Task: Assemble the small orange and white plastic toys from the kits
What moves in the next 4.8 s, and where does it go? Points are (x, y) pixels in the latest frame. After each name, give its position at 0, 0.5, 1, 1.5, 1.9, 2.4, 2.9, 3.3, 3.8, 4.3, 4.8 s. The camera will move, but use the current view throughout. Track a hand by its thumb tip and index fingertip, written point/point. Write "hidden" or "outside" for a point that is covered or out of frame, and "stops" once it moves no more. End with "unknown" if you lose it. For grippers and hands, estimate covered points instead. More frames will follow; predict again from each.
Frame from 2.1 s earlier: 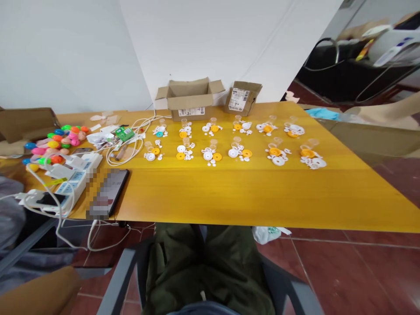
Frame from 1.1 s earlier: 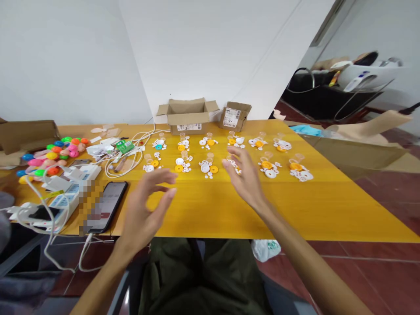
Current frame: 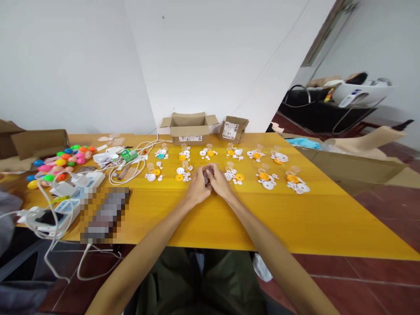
orange round plastic base: (215, 179) (215, 179) (215, 179) (215, 179) (215, 179) (205, 190) hidden hidden hidden hidden hidden
white round plastic disc: hidden (201, 185) (194, 190) (191, 189) (189, 187) (189, 186) hidden hidden hidden hidden hidden
bunch of small white plastic parts: (207, 181) (204, 191) (200, 201) stops
left hand: (209, 184)/(208, 167) (206, 192)/(205, 177) (198, 201)/(199, 188) (191, 199)/(197, 189) (187, 195)/(192, 188) (186, 196)/(195, 189) (189, 198)/(200, 191) (190, 197)/(198, 190) (189, 197)/(197, 191) (190, 197)/(199, 189) (192, 200)/(199, 200)
right hand: (205, 171)/(204, 169) (202, 181)/(200, 175) (198, 192)/(197, 184) (200, 188)/(200, 183) (202, 183)/(203, 173) (202, 196)/(199, 196) (205, 191)/(199, 192) (206, 190)/(203, 193) (208, 191)/(200, 190) (207, 190)/(199, 187) (209, 187)/(202, 184)

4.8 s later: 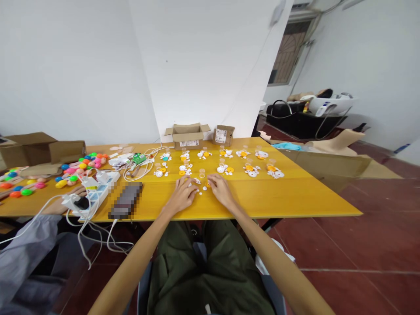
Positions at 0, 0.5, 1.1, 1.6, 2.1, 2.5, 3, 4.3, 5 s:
orange round plastic base: hidden (210, 185) (210, 184) (209, 183) (204, 187) (203, 188) stops
right hand: (207, 182)/(202, 180) (208, 178)/(204, 178) (208, 186)/(202, 182) (207, 185)/(203, 182) (202, 190)/(196, 184) (202, 192)/(196, 185) (202, 191)/(199, 186) (212, 187)/(200, 182) (203, 192)/(196, 192)

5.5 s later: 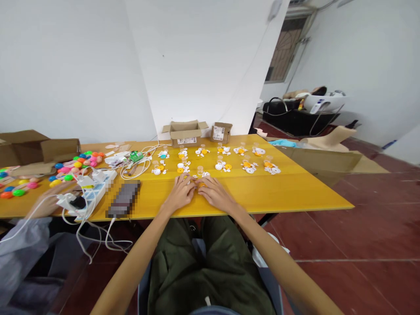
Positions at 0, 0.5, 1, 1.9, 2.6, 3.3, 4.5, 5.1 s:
left hand: (191, 189)/(198, 190) (193, 189)/(197, 192) (200, 184)/(203, 186) (200, 186)/(203, 189) (200, 186)/(202, 189) (203, 191)/(203, 189) stops
right hand: (199, 192)/(197, 196) (203, 193)/(201, 197) (207, 188)/(204, 188) (202, 190)/(200, 188) (202, 191)/(200, 187) (209, 187)/(206, 190) stops

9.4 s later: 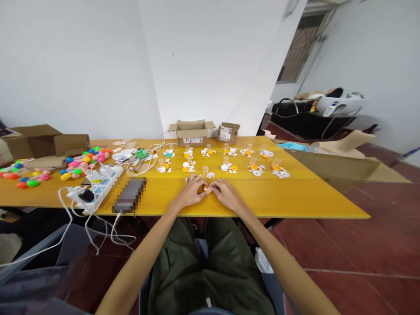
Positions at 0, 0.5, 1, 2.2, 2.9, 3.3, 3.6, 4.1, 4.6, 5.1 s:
left hand: (208, 193)/(209, 190) (208, 193)/(208, 190) (208, 193)/(208, 190) (206, 191)/(208, 189) (194, 189)/(200, 182) (192, 186)/(196, 184) (193, 186)/(197, 188) stops

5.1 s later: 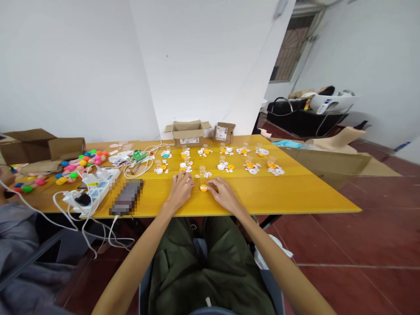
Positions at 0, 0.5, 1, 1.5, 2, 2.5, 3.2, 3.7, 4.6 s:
left hand: (191, 185)/(194, 188) (190, 184)/(195, 188) (198, 183)/(202, 186) (202, 184)/(204, 189) stops

